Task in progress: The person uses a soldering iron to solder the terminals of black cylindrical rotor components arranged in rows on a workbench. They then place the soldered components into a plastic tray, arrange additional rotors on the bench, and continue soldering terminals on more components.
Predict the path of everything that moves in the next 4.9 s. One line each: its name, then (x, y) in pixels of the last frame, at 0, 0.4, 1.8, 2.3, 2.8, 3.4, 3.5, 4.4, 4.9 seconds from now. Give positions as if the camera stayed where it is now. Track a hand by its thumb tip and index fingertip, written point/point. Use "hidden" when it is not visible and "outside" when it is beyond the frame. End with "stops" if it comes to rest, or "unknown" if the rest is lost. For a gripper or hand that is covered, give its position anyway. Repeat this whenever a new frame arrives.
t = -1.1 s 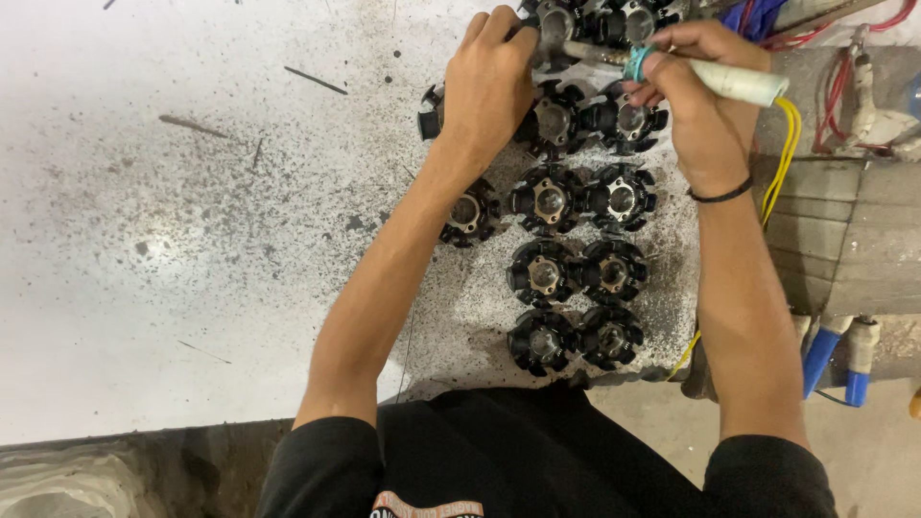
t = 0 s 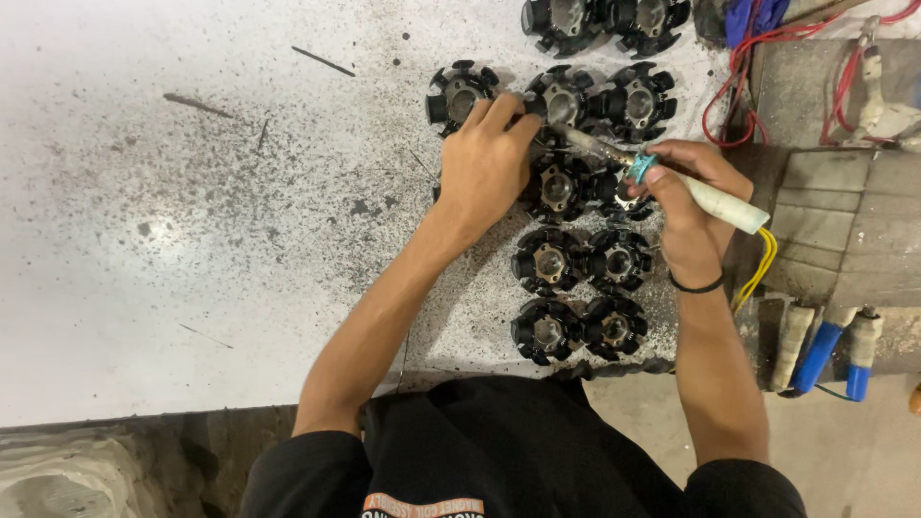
white soldering iron with teal collar: (659, 178) (676, 155) (608, 279) (631, 361) (627, 361) (617, 357) (604, 359) (610, 431) (640, 419)
thin solder wire: hidden hidden hidden (491, 273) (499, 285) (507, 284) (508, 282) (492, 343) (450, 285)
left hand: (514, 141)/(533, 122) (520, 139)/(529, 123) (519, 223)/(534, 198) (492, 285)/(513, 265) (506, 293)/(521, 275) (507, 296)/(526, 276) (513, 298)/(529, 275) (497, 355)/(517, 341) (484, 352)/(497, 340)
right hand: (656, 168)/(652, 149) (668, 154)/(662, 135) (600, 270)/(615, 251) (632, 357)/(635, 331) (624, 358)/(629, 333) (601, 352)/(615, 330) (593, 354)/(606, 334) (605, 427)/(613, 402) (628, 405)/(633, 381)

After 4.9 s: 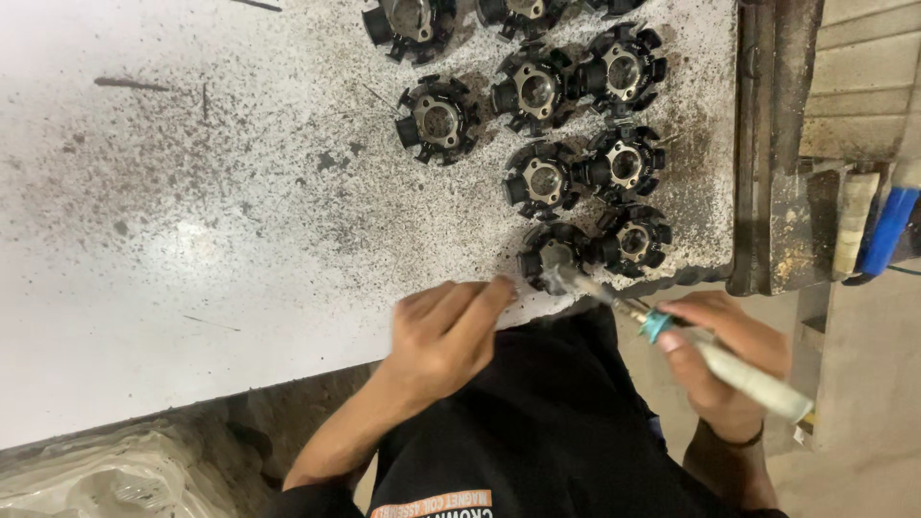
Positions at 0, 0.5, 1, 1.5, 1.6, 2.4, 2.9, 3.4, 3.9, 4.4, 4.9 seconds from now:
white soldering iron with teal collar: (673, 337) (587, 216) (579, 201) (550, 201) (549, 202) (545, 193) (595, 107) (569, 66) (530, 26) (786, 274) (782, 215)
thin solder wire: (447, 232) (382, 172) hidden hidden hidden hidden hidden (428, 43) (431, 39) hidden hidden
left hand: (491, 294)/(500, 278) (409, 172)/(416, 150) (423, 172)/(426, 151) (429, 175)/(431, 149) (429, 176)/(432, 149) (446, 166)/(446, 149) (303, 93)/(310, 74) (404, 66)/(413, 39) (424, 46)/(420, 33) (350, 188)/(346, 168) (303, 163)/(301, 144)
right hand: (659, 324)/(661, 298) (579, 216)/(582, 185) (570, 200)/(575, 174) (534, 198)/(545, 169) (532, 199)/(544, 171) (532, 188)/(540, 162) (593, 103)/(593, 83) (561, 63)/(562, 44) (511, 21)/(513, 5) (779, 269)/(800, 245) (795, 244)/(766, 215)

